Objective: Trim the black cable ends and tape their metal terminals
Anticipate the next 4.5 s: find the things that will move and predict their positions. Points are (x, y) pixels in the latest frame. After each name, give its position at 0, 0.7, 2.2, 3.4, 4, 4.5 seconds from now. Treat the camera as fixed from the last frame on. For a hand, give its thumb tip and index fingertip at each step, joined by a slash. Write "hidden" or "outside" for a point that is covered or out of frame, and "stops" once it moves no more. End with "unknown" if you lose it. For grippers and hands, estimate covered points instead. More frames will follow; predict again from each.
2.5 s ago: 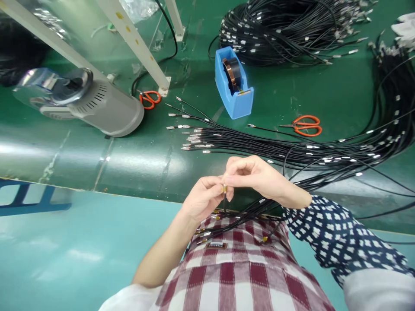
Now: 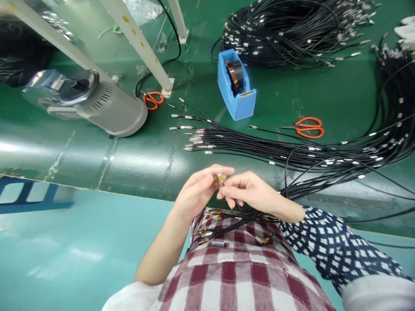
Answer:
black cable with taped metal terminal: (222, 183) (193, 169) (179, 179) (183, 175) (190, 177) (201, 174)
left hand: (213, 174)/(230, 171) (180, 162)/(181, 161) (168, 173)/(170, 181) (179, 170)/(178, 182) (180, 168)/(182, 179) (197, 170)/(201, 171)
right hand: (219, 189)/(218, 201) (255, 157)/(246, 155) (176, 180)/(184, 188) (180, 179)/(190, 184) (185, 181)/(193, 187) (198, 179)/(205, 190)

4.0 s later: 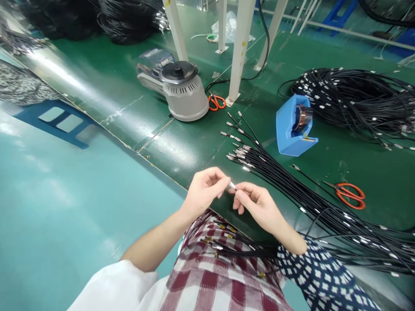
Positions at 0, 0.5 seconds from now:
black cable with taped metal terminal: (235, 188) (245, 190)
left hand: (233, 177)/(226, 186) (247, 186)/(245, 187)
right hand: (233, 190)/(230, 197) (243, 194)/(240, 206)

